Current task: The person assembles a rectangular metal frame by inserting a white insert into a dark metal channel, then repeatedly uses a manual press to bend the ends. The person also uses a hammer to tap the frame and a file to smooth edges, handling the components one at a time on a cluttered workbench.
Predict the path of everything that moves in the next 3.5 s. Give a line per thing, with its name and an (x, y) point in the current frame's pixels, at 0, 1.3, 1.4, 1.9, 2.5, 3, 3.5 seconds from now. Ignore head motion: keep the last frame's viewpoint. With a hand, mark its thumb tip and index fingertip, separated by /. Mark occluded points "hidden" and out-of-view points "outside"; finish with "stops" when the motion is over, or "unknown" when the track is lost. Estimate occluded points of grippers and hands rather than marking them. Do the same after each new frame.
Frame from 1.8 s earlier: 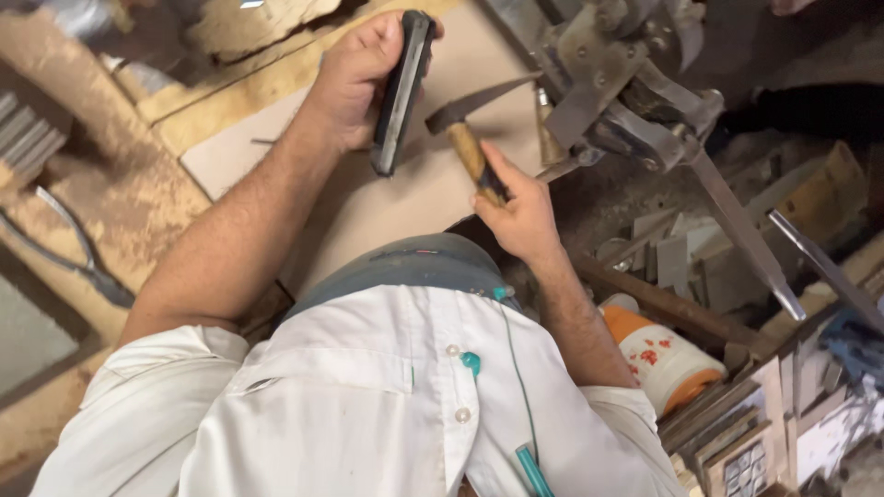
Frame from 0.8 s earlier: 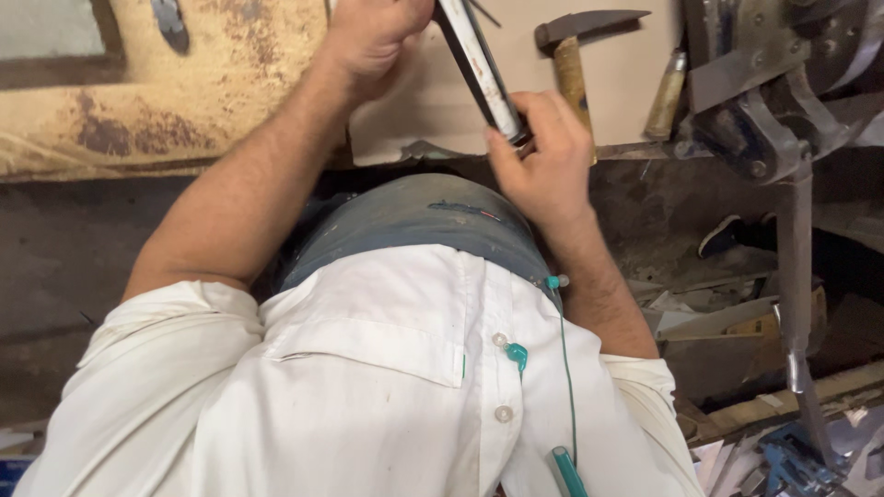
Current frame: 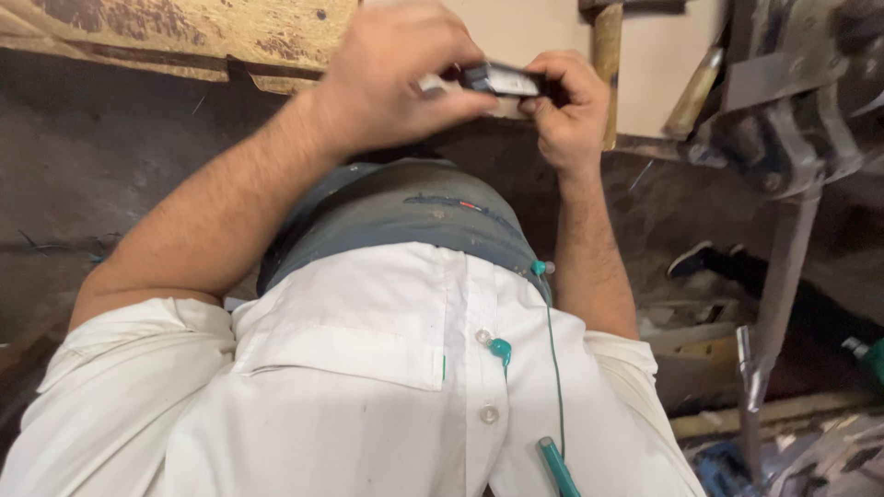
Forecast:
dark metal frame: (500, 72) (399, 61) (338, 38) outside outside outside outside
white insert strip: (503, 83) (406, 73) (348, 49) outside outside outside outside
left hand: (475, 106)/(458, 70) (362, 141)/(320, 120) (294, 118)/(253, 98) outside outside outside outside
right hand: (528, 95)/(531, 70) (453, 73)/(441, 45) (397, 44)/(378, 9) outside outside outside outside

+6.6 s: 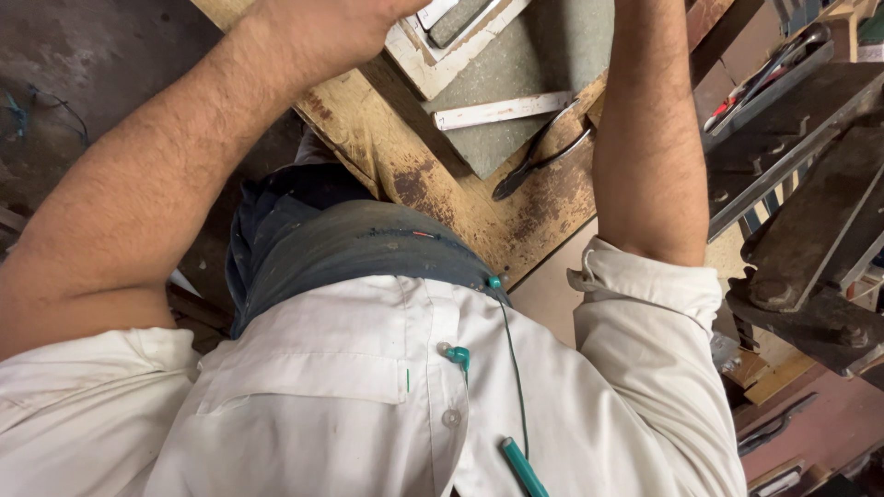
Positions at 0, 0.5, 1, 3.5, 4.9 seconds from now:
white slotted die board: (445, 34) (445, 34) (445, 34) (445, 34) outside

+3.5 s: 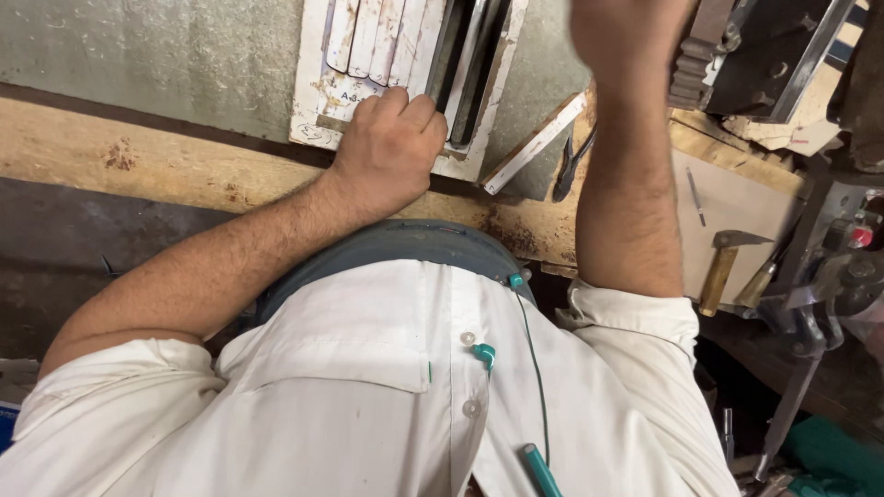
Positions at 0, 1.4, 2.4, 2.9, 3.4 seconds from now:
dark metal frame: (470, 66) (470, 66) (459, 75) stops
wooden mallet block: hidden (699, 71) (638, 124) hidden hidden
left hand: (415, 141)/(419, 142) (405, 154)/(414, 108) (390, 150)/(374, 117) (399, 181)/(384, 110) (399, 173)/(384, 110)

